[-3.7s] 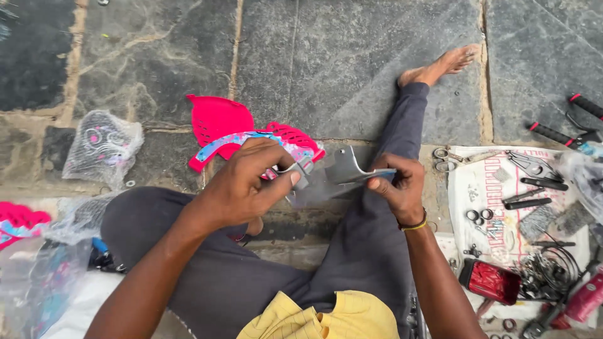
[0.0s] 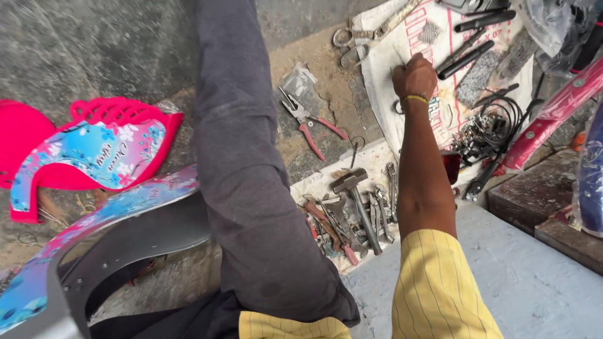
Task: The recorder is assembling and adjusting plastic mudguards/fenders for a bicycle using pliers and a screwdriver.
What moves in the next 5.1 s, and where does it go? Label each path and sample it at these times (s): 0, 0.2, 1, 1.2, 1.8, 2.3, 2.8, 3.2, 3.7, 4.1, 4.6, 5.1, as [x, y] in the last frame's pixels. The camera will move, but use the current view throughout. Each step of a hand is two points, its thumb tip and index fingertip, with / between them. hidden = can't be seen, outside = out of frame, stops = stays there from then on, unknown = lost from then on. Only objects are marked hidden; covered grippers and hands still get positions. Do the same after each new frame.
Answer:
grey plastic bicycle guard with floral print: hidden [94, 253] outside outside outside outside outside outside outside outside outside outside
green-handled screwdriver: hidden hidden outside outside outside outside outside outside [217, 333] outside outside outside
right hand: [407, 65]/[413, 66] [402, 63]/[411, 65] outside outside outside outside outside outside [213, 337]/[191, 311] outside outside outside

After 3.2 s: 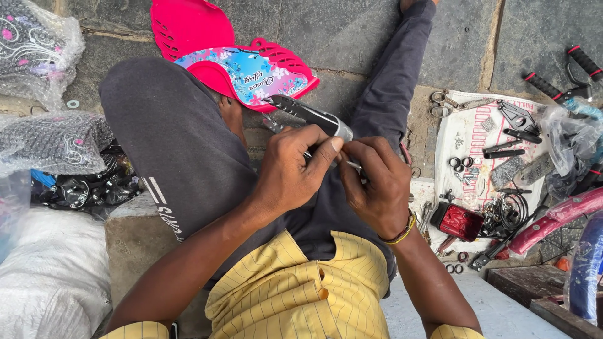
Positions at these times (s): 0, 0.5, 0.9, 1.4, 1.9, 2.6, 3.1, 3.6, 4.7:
grey plastic bicycle guard with floral print: [313, 117] [320, 118] [332, 125] [331, 124] [330, 123] [332, 122] [329, 123] [342, 130] [357, 157]
green-handled screwdriver: [361, 173] [397, 156] [393, 164] [379, 154] [374, 155] [372, 166] [369, 161] [367, 171] [374, 142]
left hand: [338, 139]/[331, 151] [325, 123]/[314, 138] [326, 125]/[315, 138] [327, 125]/[317, 137] [326, 125]/[319, 138] [331, 127]/[322, 137] [342, 136]/[328, 149] [354, 146]/[342, 158] [346, 178]/[344, 156]
right hand: [341, 155]/[345, 146] [386, 162]/[399, 135] [393, 179]/[431, 153] [384, 167]/[408, 150] [379, 164]/[403, 145] [355, 171]/[404, 149] [391, 190]/[386, 154] [383, 183]/[375, 173] [372, 158]/[359, 148]

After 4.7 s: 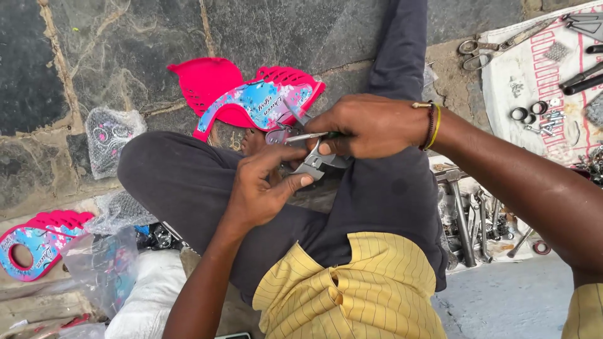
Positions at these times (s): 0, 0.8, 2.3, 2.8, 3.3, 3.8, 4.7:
grey plastic bicycle guard with floral print: [311, 155] [309, 148] [306, 136] [300, 130] [297, 134] [301, 129] [303, 133]
green-handled screwdriver: [320, 136] [319, 125] [338, 171] [329, 167] [330, 168] [343, 165] [358, 175]
left hand: [309, 178]/[302, 157] [316, 168]/[307, 156] [318, 165]/[314, 148] [320, 163]/[315, 146] [319, 163]/[315, 149] [320, 160]/[314, 148] [321, 159]/[314, 148]
right hand: [319, 153]/[311, 145] [318, 146]/[318, 143] [363, 200]/[350, 172] [364, 209]/[340, 169] [366, 208]/[341, 168] [360, 188]/[362, 171] [352, 185]/[352, 170]

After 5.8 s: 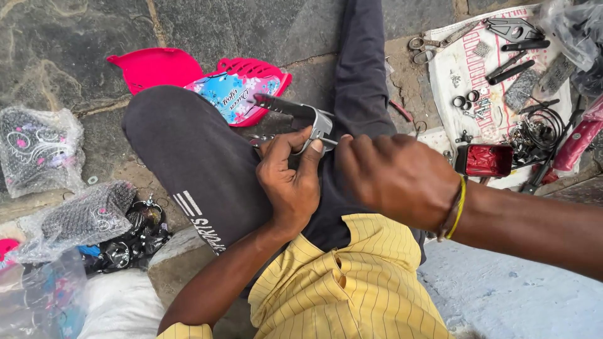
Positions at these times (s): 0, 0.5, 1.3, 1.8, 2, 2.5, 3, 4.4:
grey plastic bicycle guard with floral print: [300, 114] [300, 114] [256, 85] [276, 19] [276, 86] [283, 132] [288, 133] [308, 143]
green-handled screwdriver: [334, 143] [333, 144] [318, 110] [364, 59] [332, 112] [320, 142] hidden [329, 116]
left hand: [319, 143]/[313, 134] [319, 144]/[314, 134] [292, 217]/[279, 203] [193, 93]/[136, 37] [238, 39]/[230, 22] [262, 125]/[255, 127] [269, 130]/[273, 141] [294, 149]/[290, 144]
right hand: [361, 165]/[353, 141] [368, 165]/[353, 140] [325, 65]/[310, 83] [335, 68]/[333, 38] [314, 122]/[317, 87] [305, 164]/[306, 129] [295, 149]/[277, 114] [309, 136]/[291, 115]

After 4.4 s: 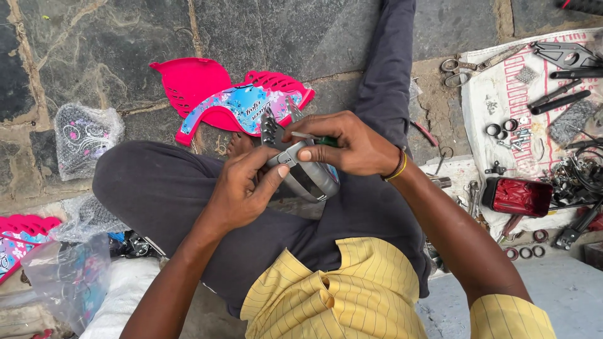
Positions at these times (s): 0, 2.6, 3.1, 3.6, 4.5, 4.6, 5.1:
grey plastic bicycle guard with floral print: [300, 165] hidden hidden [287, 151] [287, 138] [287, 136] [279, 135]
green-handled screwdriver: [322, 140] [499, 106] [486, 103] [453, 135] [357, 164] [358, 166] [358, 182]
right hand: [298, 161]/[284, 136] [490, 109]/[494, 113] [481, 106]/[484, 107] [447, 105]/[454, 105] [330, 171]/[334, 166] [330, 171]/[336, 165] [343, 157]/[345, 154]

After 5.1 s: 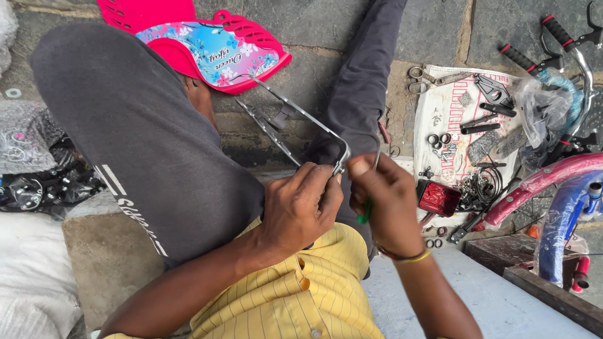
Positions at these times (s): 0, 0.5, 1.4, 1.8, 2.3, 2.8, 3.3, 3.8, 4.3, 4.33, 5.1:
grey plastic bicycle guard with floral print: [303, 127] [314, 125] [314, 127] [312, 125] [308, 126] [306, 125] [325, 135] [343, 137] [338, 136] [340, 136] [334, 135]
green-handled screwdriver: [369, 193] [400, 198] [379, 173] [402, 192] [380, 191] [382, 189] [380, 194] [407, 215] [387, 199] [389, 199] [383, 193]
left hand: [336, 179]/[333, 176] [333, 163]/[329, 166] [342, 177]/[336, 172] [333, 166]/[329, 166] [328, 164]/[325, 162] [327, 165]/[324, 164] [350, 179]/[347, 177] [362, 182]/[360, 181] [361, 185]/[357, 184] stops
right hand: [361, 165]/[359, 162] [412, 216]/[429, 200] [347, 165]/[342, 148] [420, 208]/[449, 193] [398, 212]/[412, 198] [400, 214]/[412, 199] [409, 227]/[399, 194] [399, 224]/[405, 200] [398, 216]/[395, 193] [397, 214]/[393, 195] [394, 206]/[388, 202]

